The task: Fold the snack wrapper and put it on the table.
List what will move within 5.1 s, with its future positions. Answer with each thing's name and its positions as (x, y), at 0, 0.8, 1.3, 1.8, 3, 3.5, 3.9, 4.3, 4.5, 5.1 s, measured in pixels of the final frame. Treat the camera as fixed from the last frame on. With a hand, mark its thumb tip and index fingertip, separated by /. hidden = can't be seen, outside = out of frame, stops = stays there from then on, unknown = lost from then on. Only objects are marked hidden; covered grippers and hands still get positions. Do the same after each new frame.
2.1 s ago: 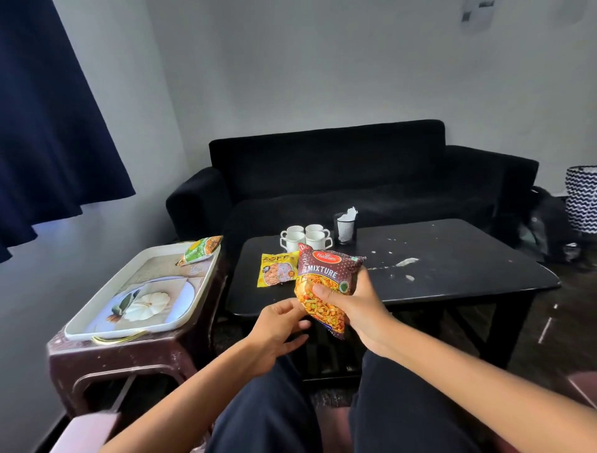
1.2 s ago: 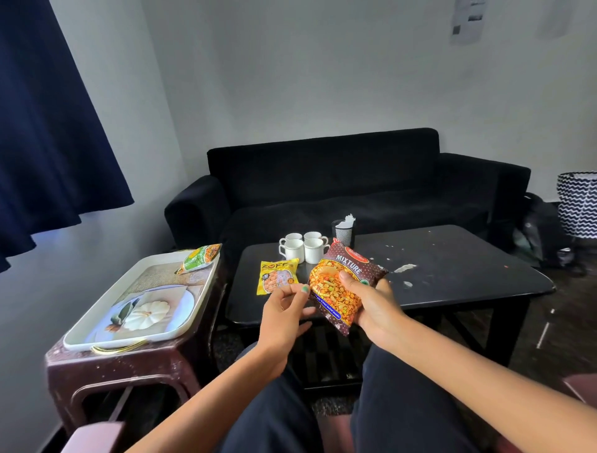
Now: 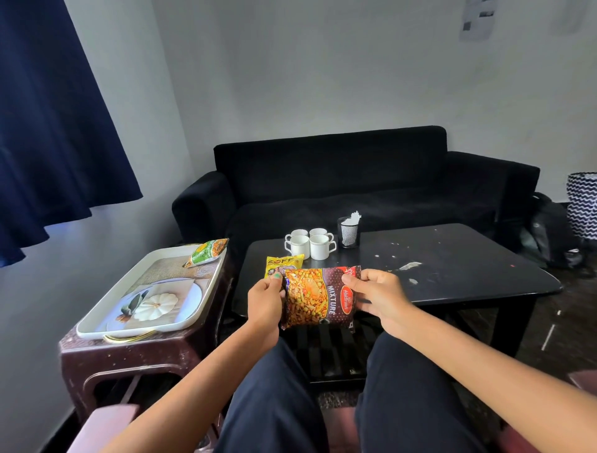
maroon Mixture snack packet: (320, 296) (323, 297) (311, 283) (326, 299) (326, 272) (317, 267) stops
left hand: (277, 274)/(288, 285) (336, 308)/(322, 291) (309, 272)/(315, 277) (316, 310)/(308, 304) (303, 291)/(284, 278) (305, 294)/(289, 284) (261, 278)/(259, 263) (198, 286)/(185, 280) stops
right hand: (341, 278)/(349, 284) (326, 272)/(324, 263) (318, 289)/(319, 288) (329, 302)/(339, 294) (310, 289)/(315, 267) (310, 277)/(318, 264) (307, 315)/(297, 308) (236, 283)/(228, 279) (222, 267)/(217, 263) (207, 262)/(203, 248)

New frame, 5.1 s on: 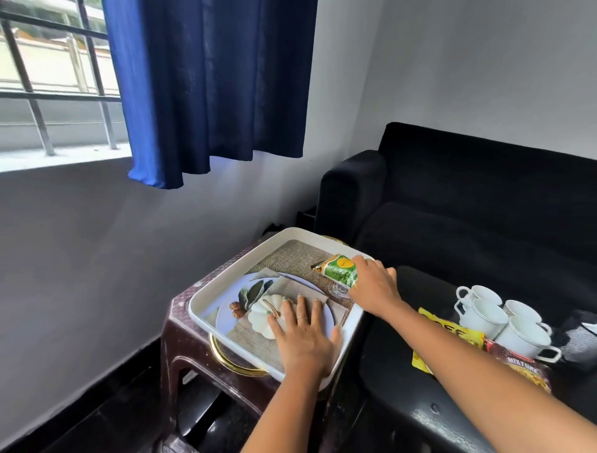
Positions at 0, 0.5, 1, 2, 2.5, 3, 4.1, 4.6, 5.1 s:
green snack packet: (343, 271) (351, 290) (446, 288) outside outside outside outside outside (592, 408)
left hand: (336, 321)/(314, 293) (351, 321)/(333, 309) (464, 286)/(447, 286) outside outside (557, 443)/(555, 394) (547, 415)/(530, 370) (561, 421)/(548, 375) (544, 436)/(531, 383)
right hand: (352, 284)/(353, 262) (373, 306)/(360, 275) (432, 330)/(478, 296) outside outside outside (590, 443)/outside (573, 425)/(580, 399) (553, 430)/(574, 401)

